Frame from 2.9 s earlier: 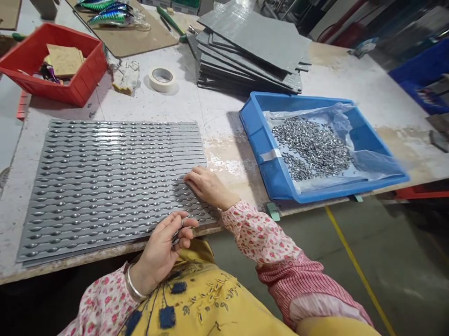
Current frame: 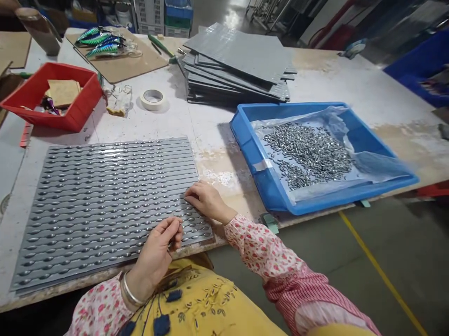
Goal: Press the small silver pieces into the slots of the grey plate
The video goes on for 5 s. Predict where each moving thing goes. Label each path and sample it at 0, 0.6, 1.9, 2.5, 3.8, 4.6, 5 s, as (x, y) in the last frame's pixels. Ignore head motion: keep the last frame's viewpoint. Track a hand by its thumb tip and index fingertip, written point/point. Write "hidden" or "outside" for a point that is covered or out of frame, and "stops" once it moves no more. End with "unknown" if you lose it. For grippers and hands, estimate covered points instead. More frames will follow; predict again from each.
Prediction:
handful of small silver pieces: (170, 245) (171, 243) (169, 243) hidden (163, 247) (164, 247) (152, 255)
small silver piece: hidden hidden (180, 220) (175, 193) hidden hidden hidden
left hand: (181, 222)/(181, 221) (179, 219)/(180, 221) (180, 221)/(179, 222) (170, 224)/(173, 217) (172, 225)/(175, 217) (154, 218)/(168, 214) (150, 232)/(147, 227)
right hand: (187, 197)/(188, 199) (181, 221)/(180, 220) (185, 217)/(183, 215) (175, 193)/(179, 196) (184, 190)/(186, 193) (169, 237)/(166, 239) unknown

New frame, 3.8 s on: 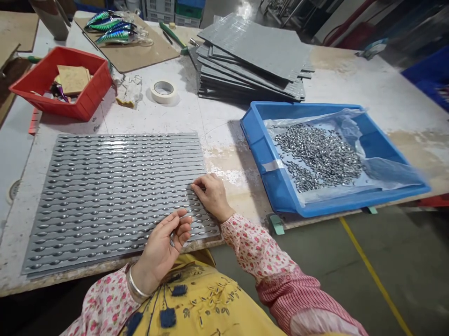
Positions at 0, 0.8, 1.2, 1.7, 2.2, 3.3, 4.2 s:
handful of small silver pieces: (172, 240) (174, 240) (161, 247) (171, 246) (171, 246) (166, 241) hidden
left hand: (180, 219)/(184, 212) (165, 211)/(179, 208) (159, 224)/(158, 219) (182, 220)/(184, 217) (182, 218)/(181, 214) (174, 217)/(176, 211) (182, 218)/(175, 215)
right hand: (192, 185)/(195, 188) (179, 231)/(175, 232) unknown

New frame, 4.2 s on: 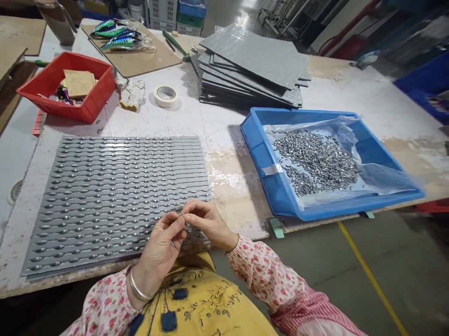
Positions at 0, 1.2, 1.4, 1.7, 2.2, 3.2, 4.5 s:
small silver piece: hidden hidden (173, 229) (174, 227) (203, 180) (204, 183) hidden
left hand: (184, 220)/(177, 217) (175, 217)/(180, 212) (170, 214)/(177, 209) (159, 209)/(173, 200) (168, 211)/(177, 206) (172, 214)/(176, 208) (159, 209)/(169, 206)
right hand: (183, 217)/(184, 218) (191, 186)/(192, 187) (191, 185)/(193, 187) (178, 227)/(177, 220) (206, 183)/(202, 184) (204, 184)/(207, 183) (191, 192)/(194, 191)

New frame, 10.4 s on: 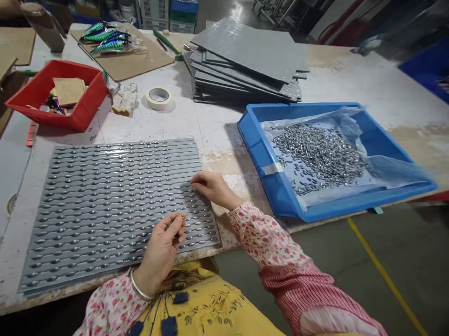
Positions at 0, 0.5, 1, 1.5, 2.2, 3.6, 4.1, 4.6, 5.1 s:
handful of small silver pieces: (175, 240) (175, 235) (176, 233) (180, 231) (176, 224) (166, 235) (169, 231) (172, 232) (167, 236)
small silver piece: hidden hidden hidden hidden (189, 202) (176, 181) hidden hidden hidden
left hand: (183, 217)/(185, 216) (181, 216)/(183, 213) (185, 210)/(184, 213) (186, 213)/(189, 213) (174, 210)/(182, 205) (172, 216)/(173, 214) (172, 211)/(176, 212) (177, 216)/(178, 214) (171, 212)/(174, 214)
right hand: (194, 184)/(193, 186) (189, 185)/(190, 186) (185, 212)/(187, 213) (202, 181)/(204, 184) (193, 200)/(194, 201) (177, 182)/(179, 183) (178, 207)/(180, 206) (189, 181)/(188, 183) (184, 187)/(187, 189)

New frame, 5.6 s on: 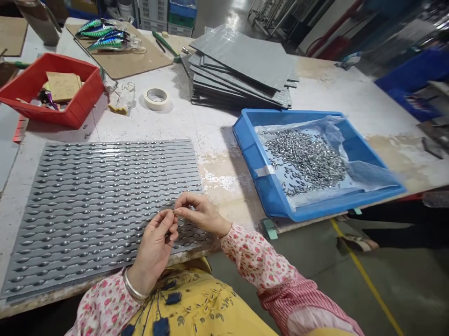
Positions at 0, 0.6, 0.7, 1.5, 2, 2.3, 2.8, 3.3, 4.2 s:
handful of small silver pieces: (168, 237) (170, 236) (170, 236) (167, 234) (164, 229) (164, 228) (161, 227) (167, 233) (166, 227)
left hand: (173, 214)/(173, 212) (177, 216)/(177, 212) (177, 216)/(177, 213) (171, 216)/(173, 210) (164, 215)/(170, 211) (165, 217)/(169, 210) (155, 213)/(164, 204) (170, 216)/(173, 212) (170, 213)/(173, 206)
right hand: (176, 209)/(178, 211) (195, 179)/(195, 181) (195, 179)/(195, 181) (178, 179)/(179, 180) (173, 178)/(175, 179) (173, 178)/(175, 179) (168, 194)/(171, 193) (175, 215)/(177, 216) (187, 187)/(186, 187)

